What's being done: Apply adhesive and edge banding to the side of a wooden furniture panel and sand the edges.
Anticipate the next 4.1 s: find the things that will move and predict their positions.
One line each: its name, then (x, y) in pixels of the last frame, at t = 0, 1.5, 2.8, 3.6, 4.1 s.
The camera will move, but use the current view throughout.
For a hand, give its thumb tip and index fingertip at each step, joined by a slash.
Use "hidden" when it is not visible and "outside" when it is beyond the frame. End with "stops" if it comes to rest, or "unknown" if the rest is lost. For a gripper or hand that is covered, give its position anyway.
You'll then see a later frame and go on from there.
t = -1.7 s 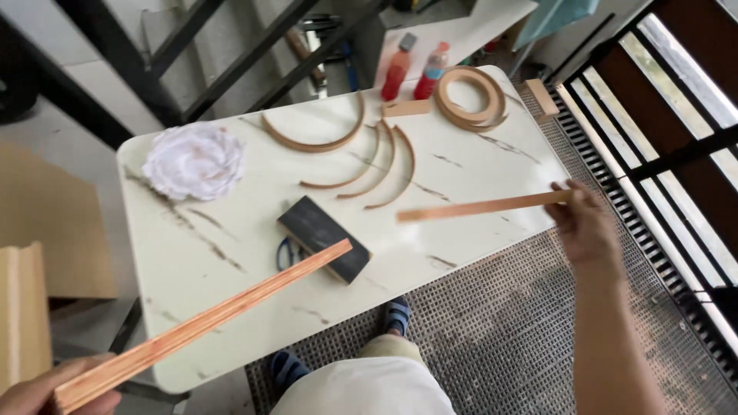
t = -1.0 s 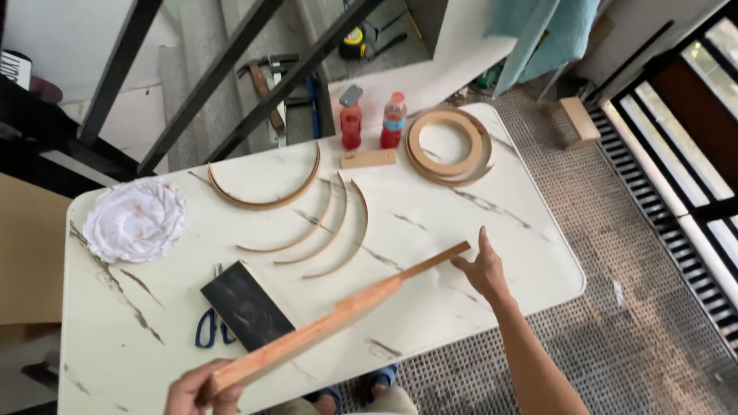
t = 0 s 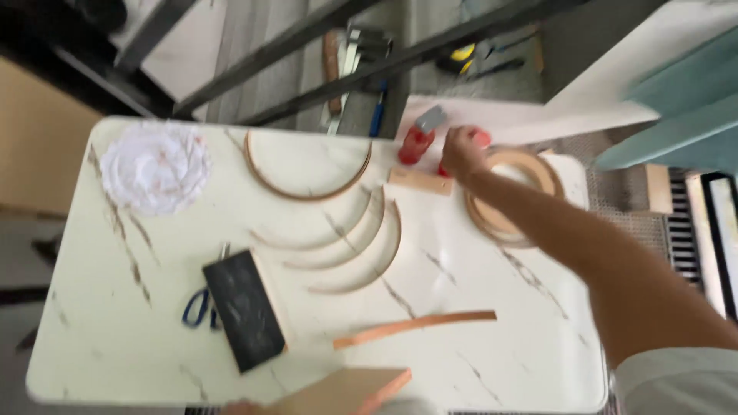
wooden panel: hidden outside (174, 379) (206, 354) (213, 354)
red adhesive bottle with blue label: (461, 152) (478, 334) (323, 331) (352, 303) (362, 299)
right hand: (457, 156)/(464, 144) (507, 342)/(469, 314) (290, 339)/(316, 313) (317, 311)/(343, 293) (334, 305)/(360, 294)

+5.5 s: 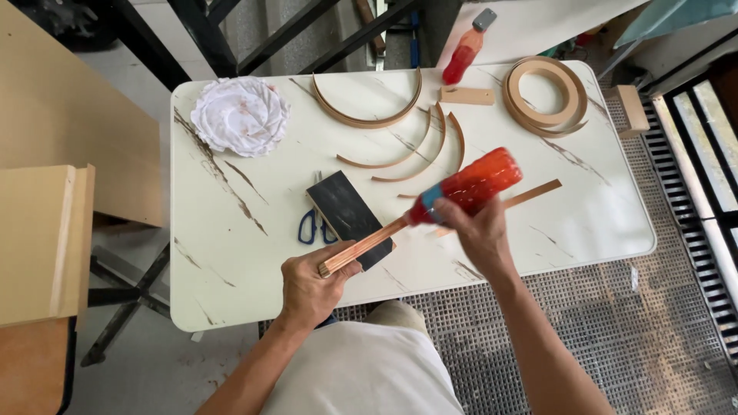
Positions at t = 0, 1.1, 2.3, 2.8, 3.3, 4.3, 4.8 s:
wooden panel: (369, 243) (356, 254) (375, 174) (363, 193) (392, 154) (396, 159) (372, 202)
red adhesive bottle with blue label: (465, 189) (435, 209) (562, 217) (522, 110) (498, 55) stops
left hand: (360, 262)/(352, 243) (366, 260)/(361, 241) (318, 210)/(322, 189) (308, 252)/(305, 225) (365, 214)/(350, 187) (354, 204)/(351, 181) (329, 249)/(326, 232)
right hand: (442, 194)/(457, 178) (386, 244)/(403, 218) (579, 201)/(544, 206) (537, 116)/(530, 102) (500, 59)/(491, 43) (390, 236)/(404, 155) (372, 270)/(348, 226)

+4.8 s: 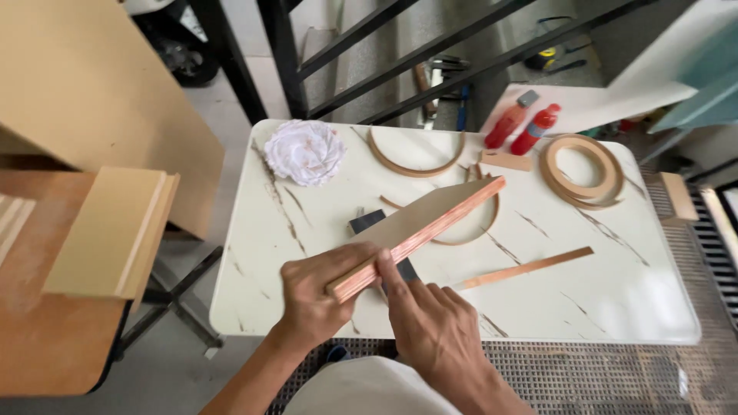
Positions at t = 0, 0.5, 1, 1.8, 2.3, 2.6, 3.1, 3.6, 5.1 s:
wooden panel: (415, 231) (386, 262) (524, 271) outside outside (612, 250) stops
left hand: (372, 266)/(372, 249) (352, 310)/(348, 287) unknown
right hand: (405, 294)/(392, 247) (514, 229)/(538, 189) (628, 314)/(656, 298) (710, 357)/(709, 371) (677, 363)/(699, 381) (695, 361)/outside (387, 202)/(402, 168) (315, 205)/(302, 174) unknown

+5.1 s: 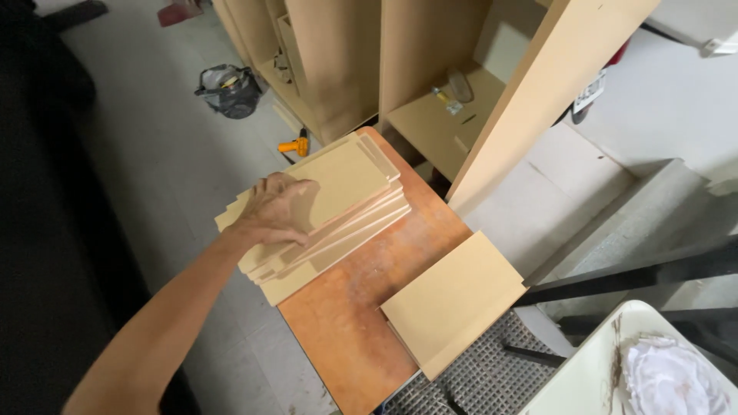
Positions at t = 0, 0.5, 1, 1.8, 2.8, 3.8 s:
wooden panel: (323, 190) outside outside outside outside hidden
left hand: (304, 247)/(311, 183) outside/(496, 342) outside outside outside outside

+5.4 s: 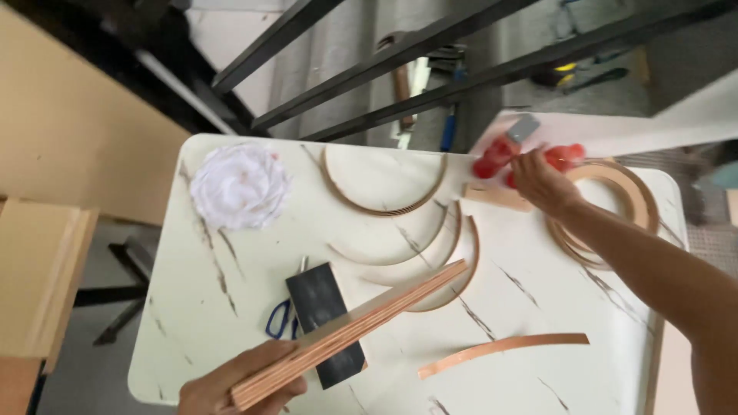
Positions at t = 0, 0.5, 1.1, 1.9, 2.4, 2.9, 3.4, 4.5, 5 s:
red adhesive bottle with blue label: (548, 163) (638, 244) (413, 353) (382, 368) (377, 356) (389, 350) (394, 370) (347, 392) outside
wooden panel: (352, 329) (356, 328) (261, 384) (245, 393) (249, 391) (249, 391) (251, 395) (246, 411) outside
left hand: (283, 382)/(282, 339) (310, 358)/(304, 335) (219, 409)/(217, 389) outside/(211, 394) outside/(208, 395) outside/(207, 397) outside/(208, 399) outside/(219, 414) outside
right hand: (540, 175)/(522, 155) (617, 245)/(625, 224) (413, 349)/(410, 330) (359, 360)/(388, 336) (349, 354)/(382, 340) (358, 345)/(393, 334) (363, 363)/(391, 344) (312, 385)/(346, 365) outside/(299, 397)

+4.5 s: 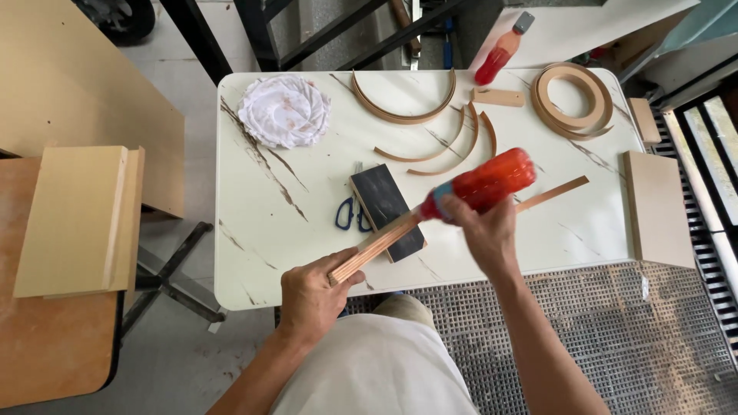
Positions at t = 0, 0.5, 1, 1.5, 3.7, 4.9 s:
red adhesive bottle with blue label: (477, 188) (469, 200) (443, 220) (436, 229) (380, 212) hidden
wooden panel: (381, 243) (381, 244) (367, 259) (410, 212) outside (220, 216)
left hand: (362, 274)/(356, 252) (368, 273)/(364, 249) (366, 267)/(371, 248) (373, 265)/(369, 250) outside (96, 289)/(26, 291)
right hand: (442, 198)/(458, 187) (429, 216)/(439, 199) (395, 253)/(409, 224) (387, 261)/(405, 232) (386, 189)/(365, 208) unknown

